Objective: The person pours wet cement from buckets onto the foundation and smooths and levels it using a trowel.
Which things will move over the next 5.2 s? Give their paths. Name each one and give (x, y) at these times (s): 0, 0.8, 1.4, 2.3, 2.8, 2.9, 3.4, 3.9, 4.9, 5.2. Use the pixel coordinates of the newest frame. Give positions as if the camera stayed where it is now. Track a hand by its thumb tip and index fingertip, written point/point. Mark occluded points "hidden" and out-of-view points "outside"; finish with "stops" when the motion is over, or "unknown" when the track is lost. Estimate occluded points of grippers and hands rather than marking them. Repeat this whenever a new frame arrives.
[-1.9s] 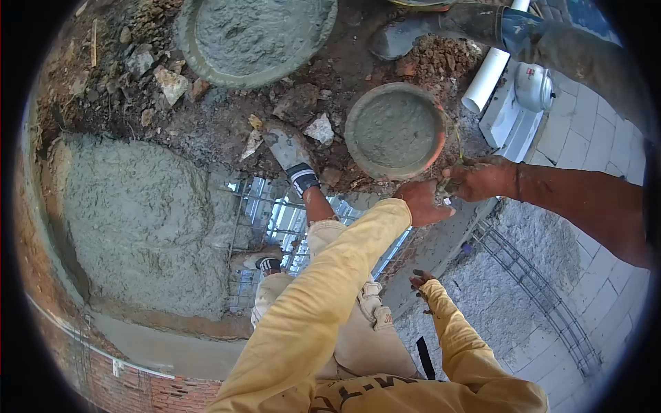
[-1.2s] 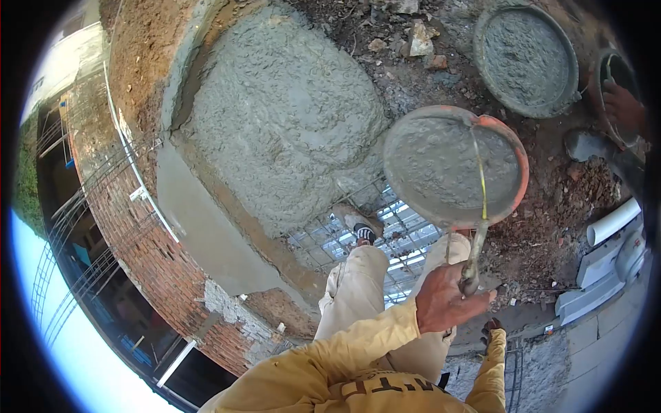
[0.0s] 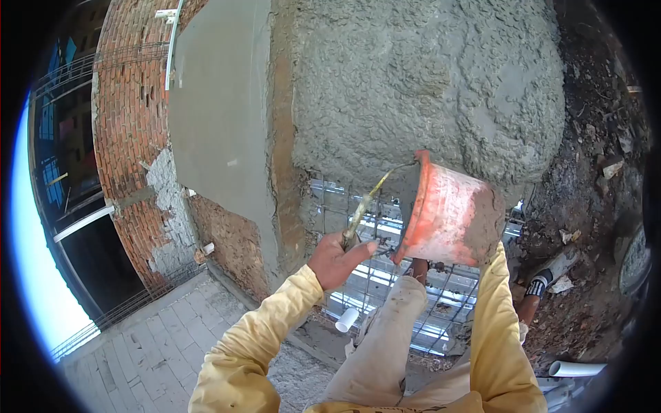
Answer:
red-orange bucket: (451, 214) (275, 196) (383, 128) hidden hidden hidden hidden hidden hidden hidden
gray-brown bucket: (634, 258) (634, 258) (634, 258) (634, 258) (634, 250) (622, 246) (435, 250) (426, 281) (385, 60) (322, 12)
left hand: (372, 246)/(358, 257) (261, 229)/(269, 216) (288, 170)/(293, 187) unknown
right hand: (482, 209)/(467, 211) (232, 176)/(252, 142) (522, 102)/(499, 112) (528, 386)/(521, 372) (505, 374)/(497, 373) (506, 375)/(499, 373) (559, 315)/(557, 312) (497, 267)/(487, 264) outside/(467, 8) unknown

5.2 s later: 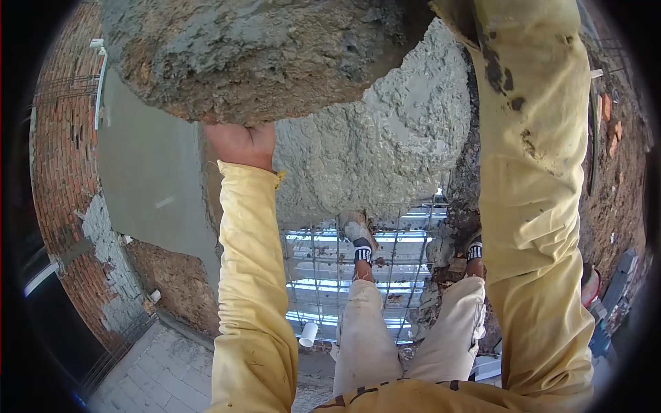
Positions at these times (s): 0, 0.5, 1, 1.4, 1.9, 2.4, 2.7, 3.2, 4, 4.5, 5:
gray-brown bucket: (263, 52) (477, 118) (597, 209) (605, 212) stops
wooden-handled trowel: hidden hidden hidden (552, 328) (552, 328) (552, 328) (552, 328) (547, 326) (588, 316) (631, 252) (620, 196)
left hand: (210, 95)/(223, 73) (448, 110)/(453, 117) unknown
right hand: outside (582, 125)/(575, 127) (617, 273)/(613, 253) (615, 289)/(607, 284) (531, 383)/(518, 388) (572, 338)/(563, 339) (574, 313)/(568, 314) (546, 322)/(542, 326) (581, 333)/(580, 328) (631, 287)/(633, 272) (630, 273)/(631, 256)

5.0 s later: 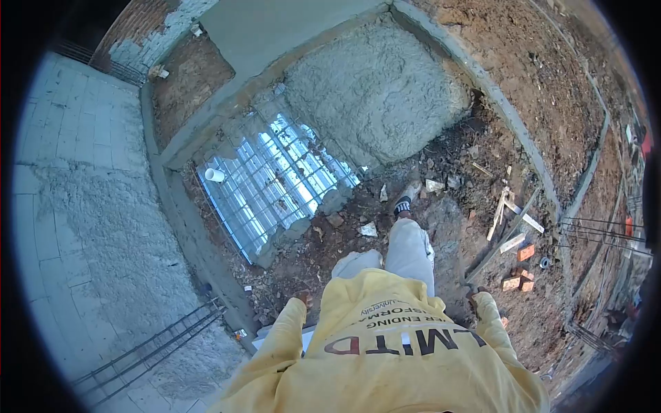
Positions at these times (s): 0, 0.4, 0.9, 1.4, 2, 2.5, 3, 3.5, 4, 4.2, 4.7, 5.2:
wooden-handled trowel: (481, 249) (477, 192) (432, 103) (372, 107) (367, 126) (328, 94) (299, 80) (349, 45) (317, 83) (341, 70) (357, 37) (350, 46)
left hand: (309, 290)/(309, 293) (308, 200)/(309, 207) (265, 165)/(265, 169) (245, 126)/(243, 132) (233, 111)/(232, 115) (274, 61)/(274, 63) (282, 78)/(282, 84) (280, 79)/(281, 83) (283, 78)/(284, 82) (282, 79)/(282, 82) (280, 76)/(280, 81) (280, 72)/(281, 77)
right hand: (465, 301)/(472, 294) (484, 208)/(489, 201) (432, 116)/(437, 113) (376, 114)/(383, 112) (372, 133)/(381, 133) (328, 92)/(340, 96) (306, 77)/(314, 78) (350, 47)/(357, 50) (326, 78)/(333, 79) (345, 66)/(353, 67) (354, 40)/(360, 43) (352, 48)/(359, 49)

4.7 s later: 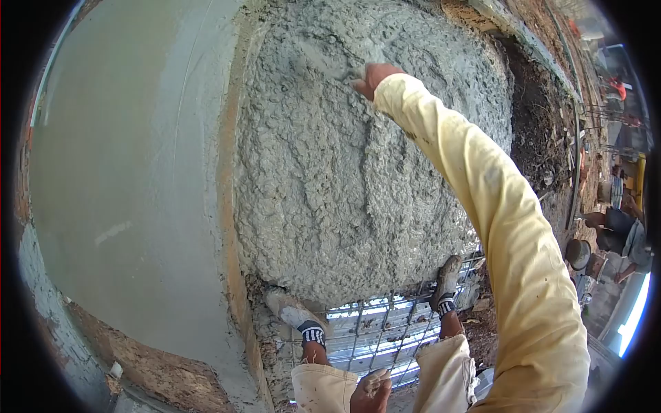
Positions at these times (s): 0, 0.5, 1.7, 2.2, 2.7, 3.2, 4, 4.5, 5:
wooden-handled trowel: (336, 68) (321, 102) (428, 112) (464, 117) (504, 118) (498, 195) (471, 134) (357, 34) (278, 108)
left hand: (386, 385)/(380, 375) (370, 381)/(366, 371) (397, 363)/(388, 357) (412, 354)/(403, 354) (425, 355)/(416, 356) (419, 363)/(412, 365) (415, 368)/(406, 364) (384, 361)/(378, 356) (385, 377)/(380, 368)
right hand: (352, 85)/(371, 81) (352, 108)/(363, 96) (446, 140)/(449, 142) (475, 131)/(478, 134) (502, 129)/(496, 138) (500, 210)/(488, 223) (456, 154)/(456, 157) (357, 67)/(358, 62) (315, 123)/(317, 112)

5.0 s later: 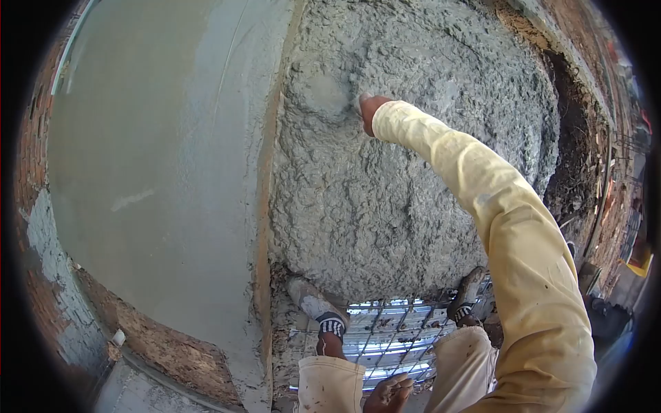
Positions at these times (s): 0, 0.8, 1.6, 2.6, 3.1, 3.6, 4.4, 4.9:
wooden-handled trowel: (330, 95) (328, 129) (515, 210) (370, 182) (533, 188) (521, 247) (371, 205) (296, 278)
left hand: (405, 384)/(400, 375) (422, 380)/(415, 373) (423, 379)/(413, 374) (400, 386)/(390, 377) (419, 378)/(408, 374) (419, 380)/(409, 378) (414, 384)/(405, 382) (413, 388)/(409, 382)
right hand: (370, 117)/(372, 105) (340, 185)/(354, 170) (500, 222)/(492, 233) (385, 216)/(385, 213) (519, 203)/(514, 208) (507, 260)/(505, 262) (385, 252)/(392, 237) (317, 318)/(325, 303)

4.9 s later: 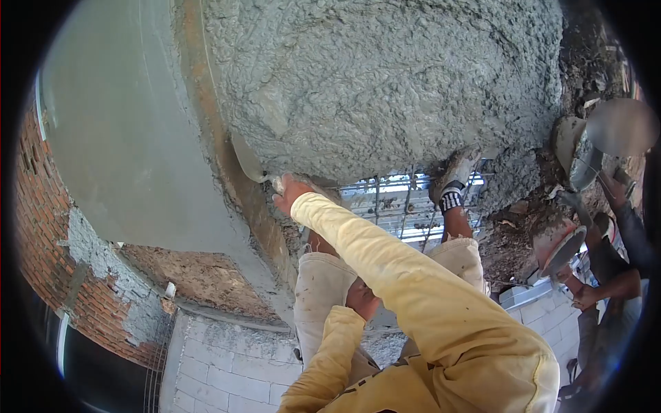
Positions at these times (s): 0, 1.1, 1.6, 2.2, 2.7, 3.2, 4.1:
wooden-handled trowel: (250, 160) (478, 87) (529, 120) (514, 246) hidden hidden hidden
left hand: (385, 281)/(384, 271) (476, 273)/(458, 261) (427, 276)/(416, 267) (349, 309)/(342, 297) (318, 388)/(308, 377) (330, 387)/(321, 364) (289, 379)/(284, 359)
right hand: (277, 197)/(289, 181) (487, 131)/(490, 124) (508, 134)/(505, 138) (496, 278)/(503, 273) (445, 365)/(448, 362) (437, 366)/(439, 363) unknown

